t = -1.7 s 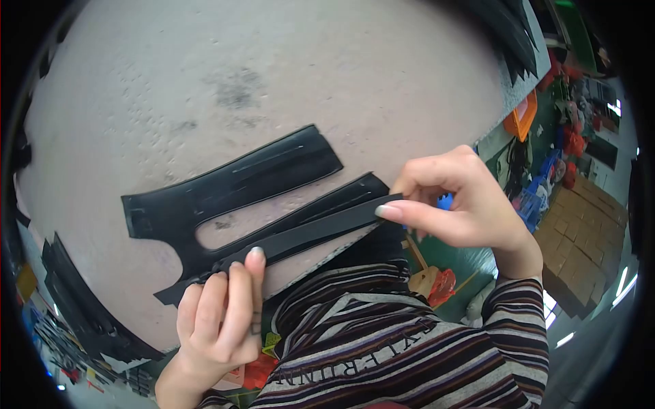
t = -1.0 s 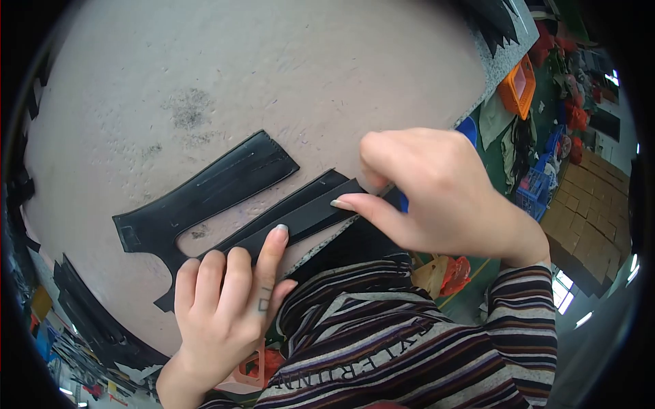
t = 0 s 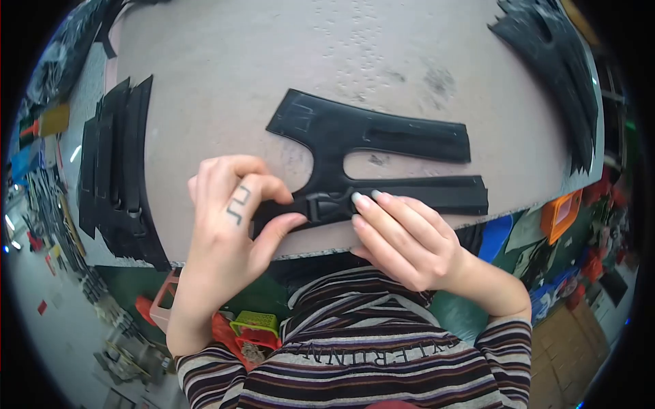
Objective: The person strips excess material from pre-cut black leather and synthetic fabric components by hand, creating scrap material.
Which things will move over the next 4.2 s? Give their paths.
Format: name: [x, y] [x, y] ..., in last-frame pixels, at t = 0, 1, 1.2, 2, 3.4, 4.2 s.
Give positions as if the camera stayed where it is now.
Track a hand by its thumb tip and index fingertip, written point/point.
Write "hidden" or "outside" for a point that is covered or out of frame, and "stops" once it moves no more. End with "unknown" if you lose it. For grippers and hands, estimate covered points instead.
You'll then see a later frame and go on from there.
black strap with buckle: [358, 201] [339, 204] [334, 205] [333, 210] hidden hidden
left hand: [284, 221]/[276, 196] [290, 215]/[277, 217] [269, 232]/[256, 233] [258, 256]/[254, 219] unknown
right hand: [365, 242]/[365, 218] [335, 268]/[325, 240] [330, 269]/[341, 242] [319, 238]/[299, 217] [385, 252]/[379, 220] [453, 212]/[428, 149]

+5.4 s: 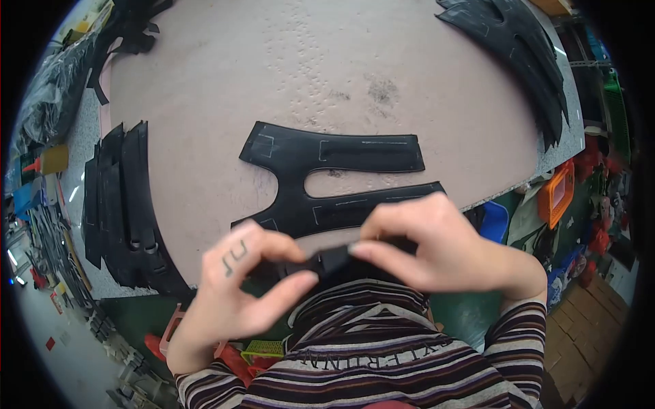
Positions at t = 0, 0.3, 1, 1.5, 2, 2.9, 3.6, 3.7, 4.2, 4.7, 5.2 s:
black strap with buckle: [338, 258] [330, 222] [331, 228] [337, 224] [340, 226] [345, 216] [328, 227] [325, 225] [322, 223] [316, 221] [309, 222]
left hand: [305, 276]/[296, 255] [294, 231]/[285, 214] [297, 229]/[293, 206] [314, 231]/[330, 213] [315, 240]/[354, 211] [317, 237]/[346, 204] [269, 250]/[257, 243] [264, 239]/[256, 238] [257, 238]/[246, 240] [237, 237]/[231, 247] [249, 271]/[228, 232]
right hand: [362, 250]/[374, 245] [352, 214]/[368, 211] [355, 211]/[373, 209] [440, 210]/[450, 217] [443, 204]/[452, 211] [419, 240]/[431, 213] [334, 257]/[329, 240] [330, 259]/[325, 239] [297, 264]/[281, 227] [296, 264]/[274, 229] [296, 256]/[260, 218]

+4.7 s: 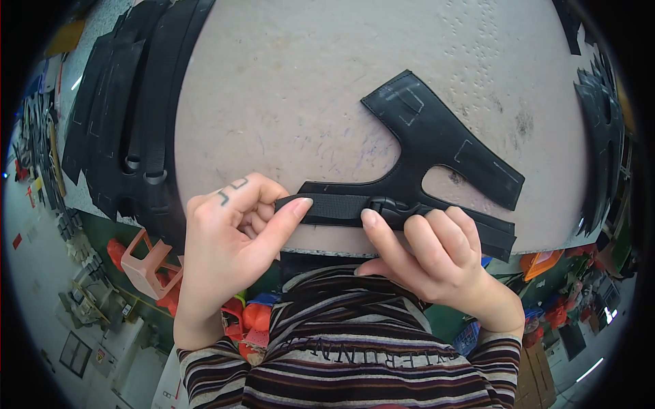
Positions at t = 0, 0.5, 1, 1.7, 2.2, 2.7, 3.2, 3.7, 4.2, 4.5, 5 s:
black H-shaped leather panel: [411, 172] [411, 172] [404, 178] [118, 90] [113, 112] stops
black H-shaped leather panel: hidden hidden hidden [630, 170] [462, 166] [441, 163] stops
black strap with buckle: [394, 211] [386, 208] [130, 97] stops
black strap with buckle: hidden hidden hidden hidden hidden hidden hidden [507, 280] [448, 305] [464, 222] [461, 217]
left hand: [299, 200]/[284, 210] [300, 248]/[287, 189] [450, 161]/[457, 105] [126, 152]/[125, 102] [355, 165]/[403, 120] [415, 257]/[433, 195] unknown
right hand: [368, 260]/[366, 213] [368, 248]/[352, 191] [380, 282]/[380, 253] [595, 189]/[611, 169] [457, 254]/[465, 239] unknown

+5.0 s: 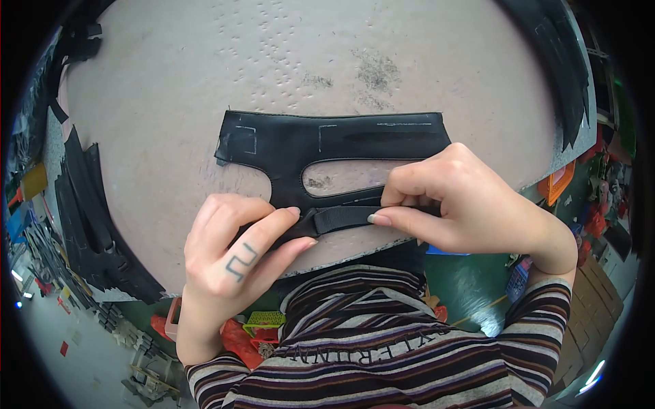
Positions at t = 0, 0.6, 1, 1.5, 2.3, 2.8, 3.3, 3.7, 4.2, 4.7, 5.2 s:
black strap with buckle: [338, 218] [343, 215] [354, 210] [372, 210] [355, 196] [358, 230] [305, 233] [288, 229] [277, 229] [262, 237] [92, 257]
left hand: [300, 245]/[292, 213] [292, 239]/[322, 212] [326, 249]/[335, 216] [326, 234]/[343, 212] [363, 243]/[374, 198] [262, 255]/[262, 205] [265, 260]/[249, 257] [253, 238]/[242, 243] [224, 250]/[217, 259] [220, 255]/[205, 245] [218, 211]/[187, 174]
right hand: [387, 220]/[404, 215] [415, 204]/[427, 204] [415, 204]/[425, 203] [470, 197]/[479, 211] [392, 261]/[388, 215] [433, 246]/[451, 197] [336, 267]/[326, 228] [320, 270]/[308, 227] [290, 287]/[304, 257] [269, 277]/[252, 236] [277, 278]/[250, 241]

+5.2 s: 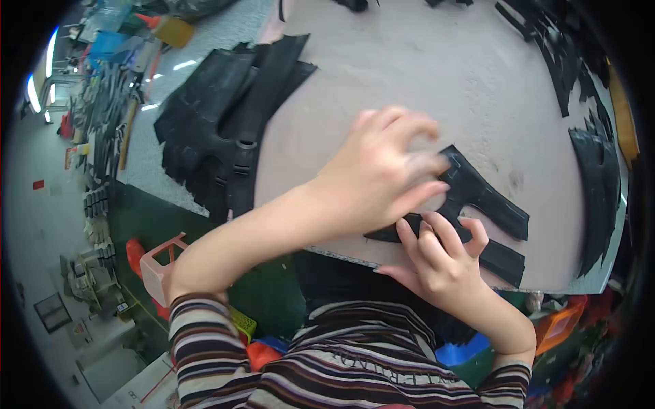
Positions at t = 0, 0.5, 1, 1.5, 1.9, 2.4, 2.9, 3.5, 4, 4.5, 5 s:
black H-shaped leather panel: [453, 202] [212, 113] [233, 120] stops
black H-shaped leather panel: hidden hidden [572, 176] [447, 201] stops
black H-shaped leather panel: hidden hidden [604, 189] [548, 176] stops
black strap with buckle: hidden hidden hidden [551, 55] [510, 52] [506, 192] [483, 238] [474, 267] [464, 265] [462, 269] [457, 244]
left hand: [428, 191]/[439, 158] [167, 127]/[166, 115] [290, 157]/[288, 134] [428, 247]/[452, 240] [520, 106]/[528, 73] [501, 196]/[523, 180] [472, 257]/[484, 226] [466, 290]/[474, 265] [459, 277]/[457, 262] [456, 276]/[453, 268] [436, 254]/[435, 227]
right hand: [389, 269]/[405, 227] [488, 275]/[503, 257] [569, 222]/[579, 204] [550, 65]/[555, 61] [540, 77]/[540, 75] [536, 227]/[538, 212] [507, 263]/[509, 250] [493, 290]/[499, 280] [489, 294]/[491, 288] [483, 291]/[485, 287] [484, 253]/[486, 256]

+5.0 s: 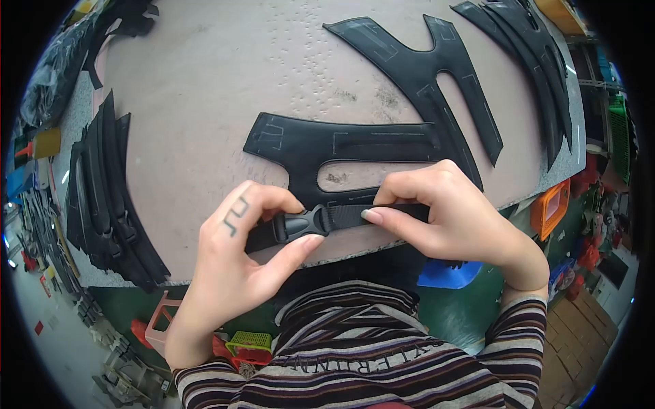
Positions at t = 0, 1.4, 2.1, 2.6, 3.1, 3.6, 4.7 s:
black strap with buckle: [338, 217] [370, 207] [396, 203] [380, 201] [360, 207] [339, 215] [309, 219]
left hand: [309, 244]/[290, 215] [350, 245]/[347, 209] [367, 249]/[371, 205] [371, 241]/[373, 201] [254, 248]/[237, 208] [287, 255]/[278, 240] [245, 241]/[234, 248]
right hand: [375, 215]/[385, 214] [449, 201]/[459, 211] [464, 203]/[473, 213] [397, 263]/[400, 209] [410, 256]/[419, 224] [345, 260]/[348, 235] [297, 280]/[305, 250]

